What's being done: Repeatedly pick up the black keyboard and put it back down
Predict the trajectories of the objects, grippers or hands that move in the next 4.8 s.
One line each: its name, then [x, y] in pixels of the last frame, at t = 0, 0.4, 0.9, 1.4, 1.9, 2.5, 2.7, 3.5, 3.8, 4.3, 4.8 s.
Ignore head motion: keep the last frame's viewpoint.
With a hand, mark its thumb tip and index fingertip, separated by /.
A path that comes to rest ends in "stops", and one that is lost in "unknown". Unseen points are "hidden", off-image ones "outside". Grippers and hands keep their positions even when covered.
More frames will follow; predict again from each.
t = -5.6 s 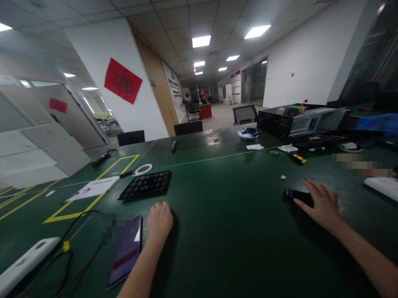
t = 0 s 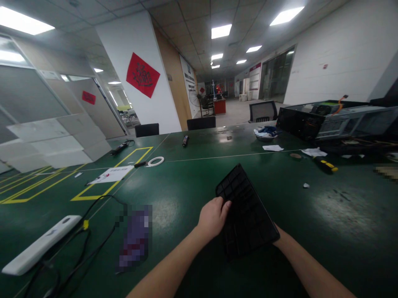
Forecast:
black keyboard-like grid tray: [246, 212] [246, 212] [246, 212] [242, 208] [151, 177] stops
small black handheld device: hidden hidden hidden hidden [234, 212] [235, 212] [237, 208] [343, 212] [330, 208] [250, 192] [244, 194]
left hand: [228, 203]/[225, 211] [225, 209]/[229, 209] [230, 209]/[226, 204] [227, 209]/[221, 198] [158, 176]/[149, 182] [170, 191]/[174, 191] [175, 196]/[178, 194] [175, 195]/[174, 195] [172, 199]/[175, 201] [158, 184]/[162, 183] [158, 180]/[151, 182]

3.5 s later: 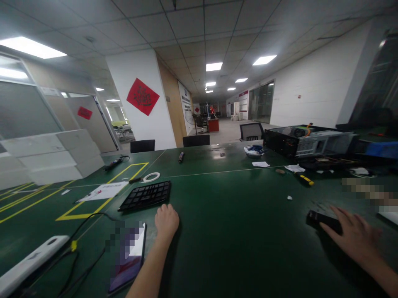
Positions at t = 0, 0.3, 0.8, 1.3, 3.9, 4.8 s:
black keyboard-like grid tray: [146, 196] [146, 196] [146, 196] [149, 194] [239, 216] [238, 215]
small black handheld device: [323, 222] [313, 219] [243, 205] [238, 207] hidden hidden
left hand: [172, 210]/[171, 211] [169, 214]/[172, 216] [157, 198]/[160, 198] [155, 195]/[149, 198] [224, 215]/[223, 214] [222, 214]/[224, 217]
right hand: [323, 222]/[330, 210] [312, 219]/[311, 211] [246, 206]/[244, 199] [240, 210]/[238, 202] [239, 213]/[233, 213] [240, 213]/[237, 212]

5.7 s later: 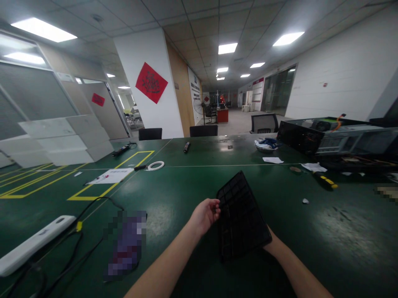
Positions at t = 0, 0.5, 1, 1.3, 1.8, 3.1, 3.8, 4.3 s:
black keyboard-like grid tray: [243, 216] [243, 218] [163, 175] [151, 183] stops
small black handheld device: hidden hidden [235, 216] [235, 216] [237, 217] [311, 215] [236, 213] [233, 210]
left hand: [218, 203]/[220, 203] [231, 221]/[229, 209] [168, 177]/[160, 182] [156, 181]/[148, 184] [176, 203]/[181, 195] [173, 204]/[176, 203] [160, 184]/[163, 182] [158, 182]/[152, 184]

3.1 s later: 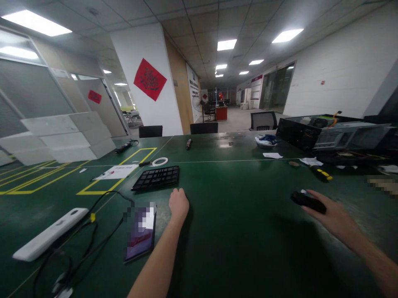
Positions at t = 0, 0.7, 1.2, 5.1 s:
black keyboard-like grid tray: [157, 178] [157, 178] [158, 176] [242, 205]
small black handheld device: [308, 202] [240, 202] [238, 200] hidden
left hand: [180, 195]/[183, 195] [167, 177]/[169, 175] [164, 176]/[159, 178] [223, 203]/[229, 201]
right hand: [305, 207]/[307, 193] [241, 208]/[240, 192] [239, 205]/[239, 190] [245, 201]/[242, 198]

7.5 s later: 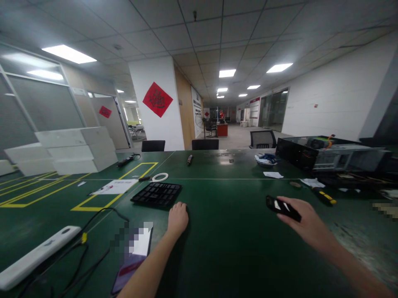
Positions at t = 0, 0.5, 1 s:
small black handheld device: [283, 208] [298, 218] [313, 227]

